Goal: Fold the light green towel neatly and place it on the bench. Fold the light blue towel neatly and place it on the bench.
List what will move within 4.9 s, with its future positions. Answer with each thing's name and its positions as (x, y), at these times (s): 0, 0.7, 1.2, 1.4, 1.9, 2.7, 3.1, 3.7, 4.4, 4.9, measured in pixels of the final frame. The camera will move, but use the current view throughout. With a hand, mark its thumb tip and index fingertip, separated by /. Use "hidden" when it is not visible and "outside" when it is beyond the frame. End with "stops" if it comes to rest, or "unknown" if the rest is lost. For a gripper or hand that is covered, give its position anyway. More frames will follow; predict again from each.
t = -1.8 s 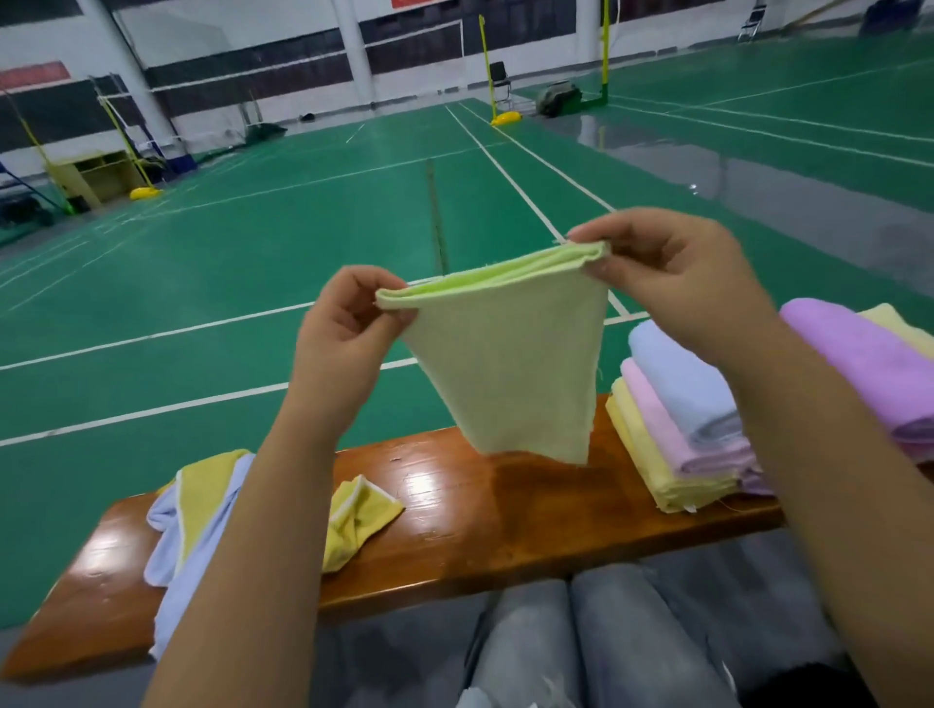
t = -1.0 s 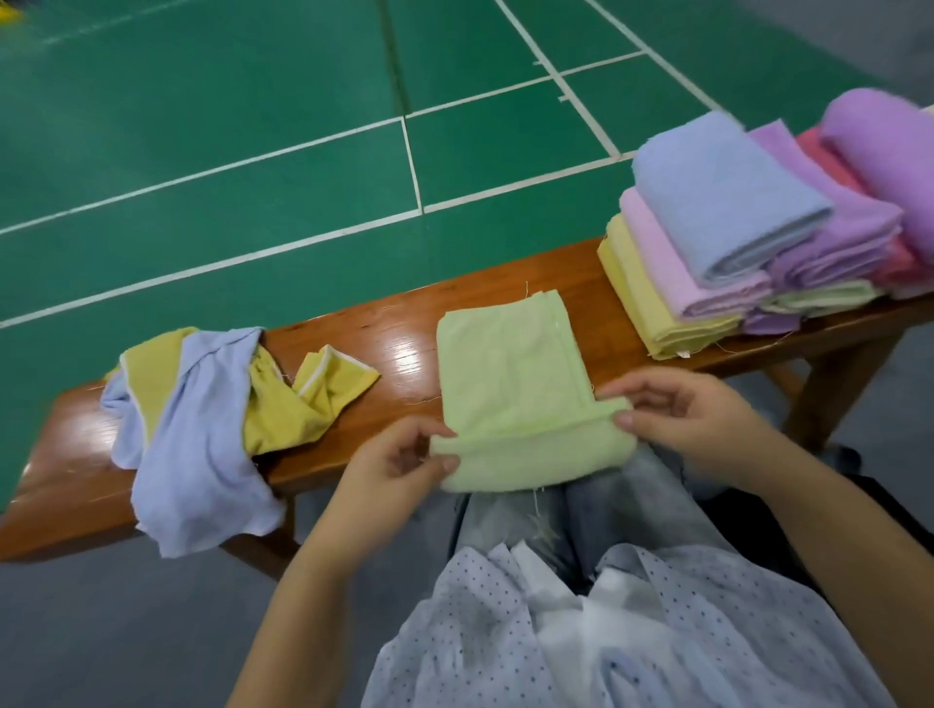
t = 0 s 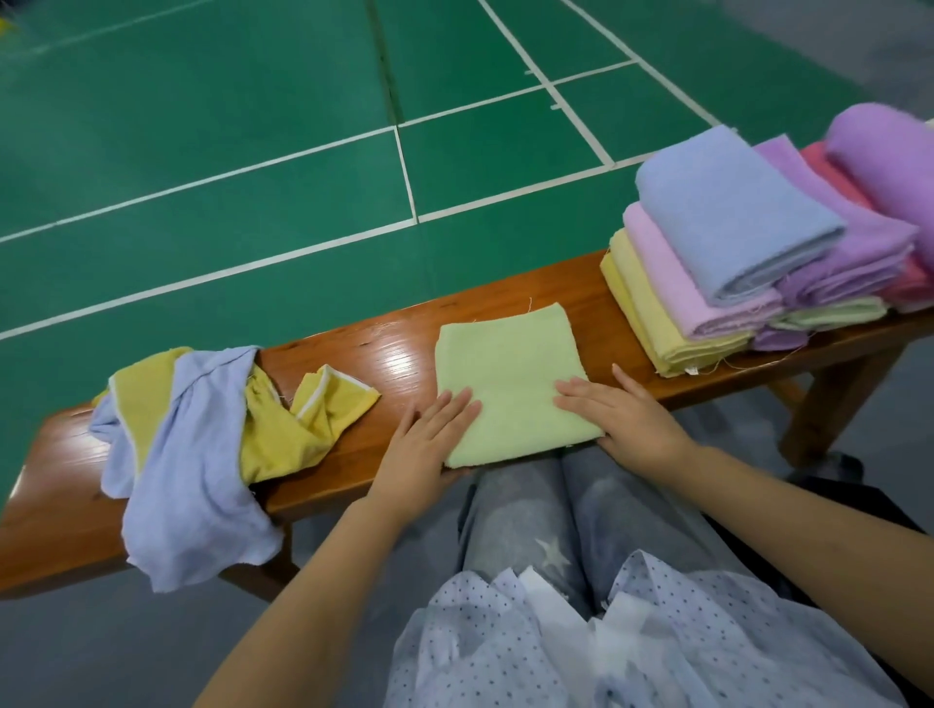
light green towel: (514, 387) (535, 409) (527, 404) (531, 404) (493, 418) (499, 435) (545, 409) outside (889, 162) hidden
left hand: (468, 464)/(476, 395) (498, 439)/(467, 398) (471, 395)/(471, 383) (473, 380)/(466, 378) (404, 397)/(381, 396) (511, 452)/(491, 433) (557, 438)/(529, 398) (668, 319)/(652, 296) (585, 299)/(577, 293) (261, 433)/(249, 429)
right hand: (621, 452)/(565, 407) (599, 406)/(587, 393) (580, 369)/(582, 369) (580, 371)/(598, 388) (548, 411)/(573, 404) (548, 412)/(526, 453) (548, 397)/(542, 388) (925, 53)/(909, 36) (856, 88)/(876, 41) (430, 386)/(422, 370)

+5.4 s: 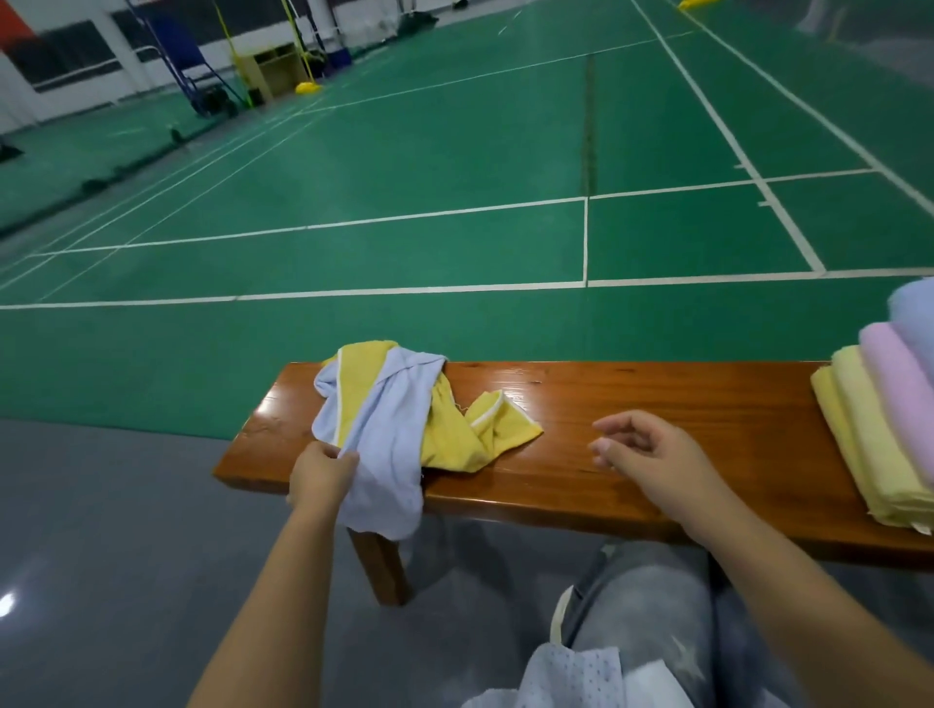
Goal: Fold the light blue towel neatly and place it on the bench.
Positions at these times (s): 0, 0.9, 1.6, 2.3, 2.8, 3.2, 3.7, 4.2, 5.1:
light blue towel: (388, 442) (564, 469) (626, 379) (610, 420) (604, 427) (604, 424) (612, 421) (661, 414) (654, 413)
left hand: (353, 452)/(343, 460) (535, 368)/(534, 373) (436, 268)/(427, 263) (514, 435)/(495, 403) (490, 458)/(472, 424) (485, 494)/(471, 491) (533, 468)/(515, 472) (681, 451)/(691, 452) (665, 451)/(674, 438)
right hand: (592, 442)/(590, 429) (559, 406)/(573, 391) (786, 327)/(804, 320) (756, 449)/(778, 438) (753, 482)/(744, 463) (751, 474)/(746, 473) (753, 466)/(744, 455) (721, 456)/(714, 428) (682, 462)/(658, 422)

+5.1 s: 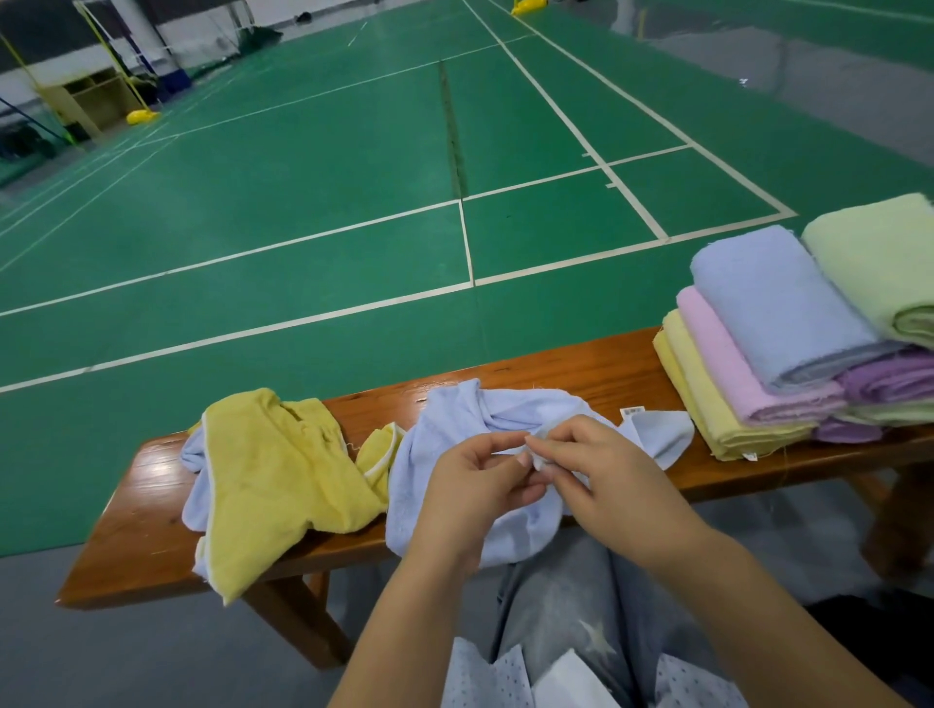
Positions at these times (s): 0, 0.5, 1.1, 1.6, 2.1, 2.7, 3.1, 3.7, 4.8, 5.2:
light blue towel: (496, 426) (514, 475) (515, 465) (504, 476) (517, 476) (514, 476) (508, 452) (480, 278) (542, 517) (552, 512)
left hand: (525, 453)/(533, 438) (472, 400)/(478, 411) (447, 362)/(439, 362) (365, 494)/(353, 487) (408, 490)/(403, 487) (388, 472)/(389, 471) (299, 390)/(295, 393) (235, 247)/(253, 236) (530, 389)/(537, 417) (557, 411)/(579, 407)
right hand: (541, 461)/(514, 427) (582, 498)/(573, 495) (625, 473)/(615, 470) (615, 494)/(606, 497) (634, 511)/(628, 512) (632, 509)/(626, 511) (649, 370)/(636, 370) (700, 105)/(688, 92) (538, 391)/(553, 375) (557, 400)/(553, 390)

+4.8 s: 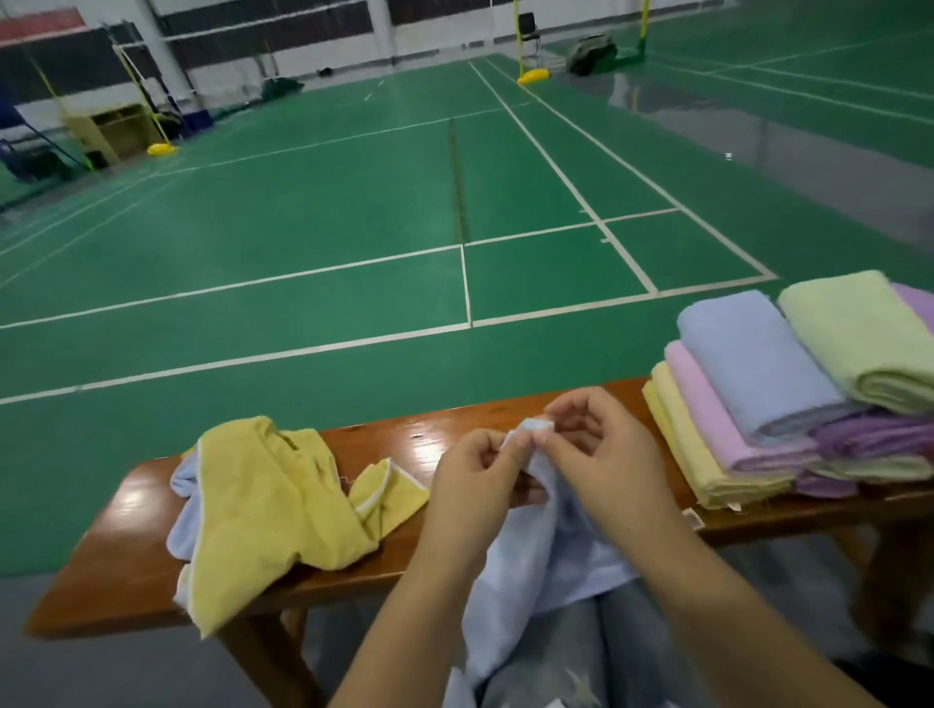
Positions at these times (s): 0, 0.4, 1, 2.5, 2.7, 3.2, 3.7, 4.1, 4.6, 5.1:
light blue towel: (533, 555) (543, 549) (544, 556) (533, 438) (536, 463) (532, 440) (530, 528) (525, 517) (525, 518) (519, 492)
left hand: (525, 429)/(531, 457) (550, 452)/(571, 448) (541, 487)/(564, 449) (396, 324)/(396, 330) (427, 293)/(419, 298) (471, 486)/(465, 478) (461, 491)/(458, 500) (511, 535)/(492, 483) (455, 580)/(493, 526) (453, 488)/(460, 486)
right hand: (533, 431)/(547, 417) (551, 441)/(548, 431) (547, 458)/(534, 424) (644, 270)/(646, 202) (608, 253)/(602, 216) (631, 454)/(621, 416) (593, 469)/(582, 440) (547, 514)/(536, 481) (614, 599)/(566, 541) (574, 474)/(576, 451)

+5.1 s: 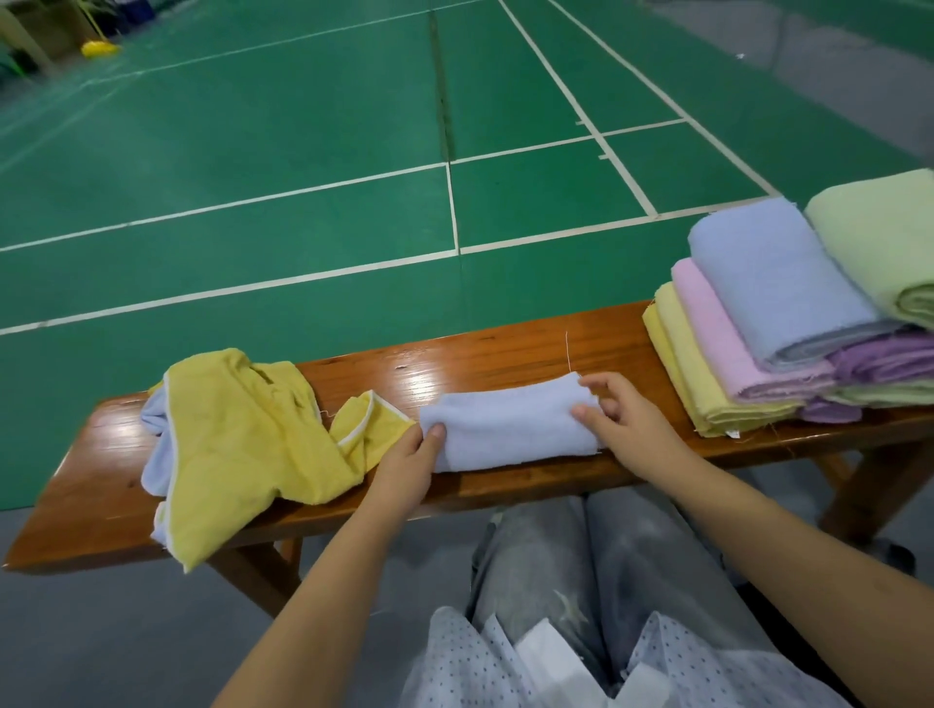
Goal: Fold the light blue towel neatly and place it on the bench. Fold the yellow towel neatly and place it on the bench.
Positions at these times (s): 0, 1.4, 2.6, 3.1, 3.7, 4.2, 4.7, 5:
light blue towel: (511, 423) (490, 457) (727, 406) outside (849, 237) (893, 243) (787, 252) (787, 252)
yellow towel with white trim: (255, 442) (255, 442) (255, 442) (255, 442) (255, 442) (255, 442) (255, 442) (231, 450)
left hand: (440, 421)/(448, 418) (482, 473)/(501, 492) (694, 411)/(670, 377) (899, 180)/(833, 188) (820, 249)/(729, 238) (719, 250)/(684, 274) (367, 448)/(354, 430) (318, 462)/(322, 457)
right hand: (570, 404)/(572, 380) (537, 470)/(556, 455) (691, 372)/(656, 373) (930, 140)/(919, 145) (858, 214)/(890, 180) (809, 181)/(813, 162) (473, 435)/(470, 432) (436, 472)/(435, 465)

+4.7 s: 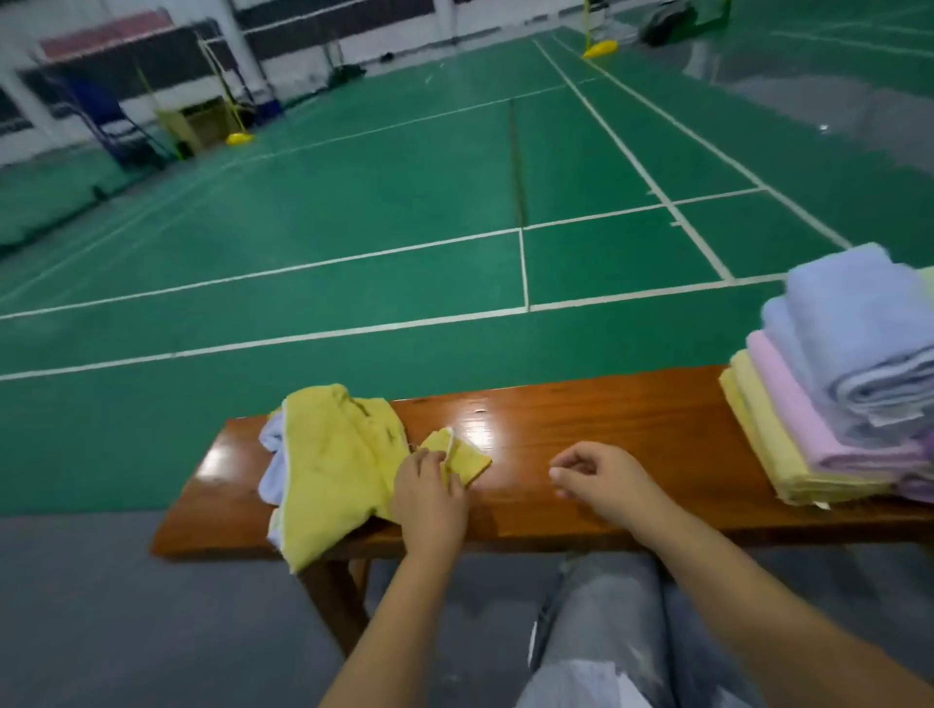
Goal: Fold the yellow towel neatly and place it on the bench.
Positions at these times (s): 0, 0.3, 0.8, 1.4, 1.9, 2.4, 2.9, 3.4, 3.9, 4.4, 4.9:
yellow towel with white trim: (343, 464) (346, 464) (439, 458) (549, 444) (569, 425) (578, 428) (586, 418) (586, 420) (580, 431) (578, 429) (599, 424)
second light blue towel: (273, 464) (273, 464) (273, 464) (413, 515) (393, 493) (333, 505) (312, 490) (305, 510) (320, 502) (307, 464) (312, 459)
left hand: (452, 477)/(441, 460) (408, 486)/(410, 483) (422, 406)/(426, 413) (439, 490)/(406, 467) (435, 482)/(419, 448) (383, 489)/(382, 469) (415, 453)/(403, 399) (375, 460)/(322, 446) (282, 425)/(276, 415) (389, 442)/(360, 410) (436, 392)/(447, 389)
right hand: (552, 473)/(549, 469) (515, 505)/(514, 498) (477, 475)/(481, 407) (651, 362)/(650, 368) (544, 508)/(554, 453) (621, 481)/(607, 475) (640, 454)/(640, 460) (661, 439)/(653, 450) (583, 471)/(582, 479) (583, 467)/(588, 478) (687, 440)/(687, 442)

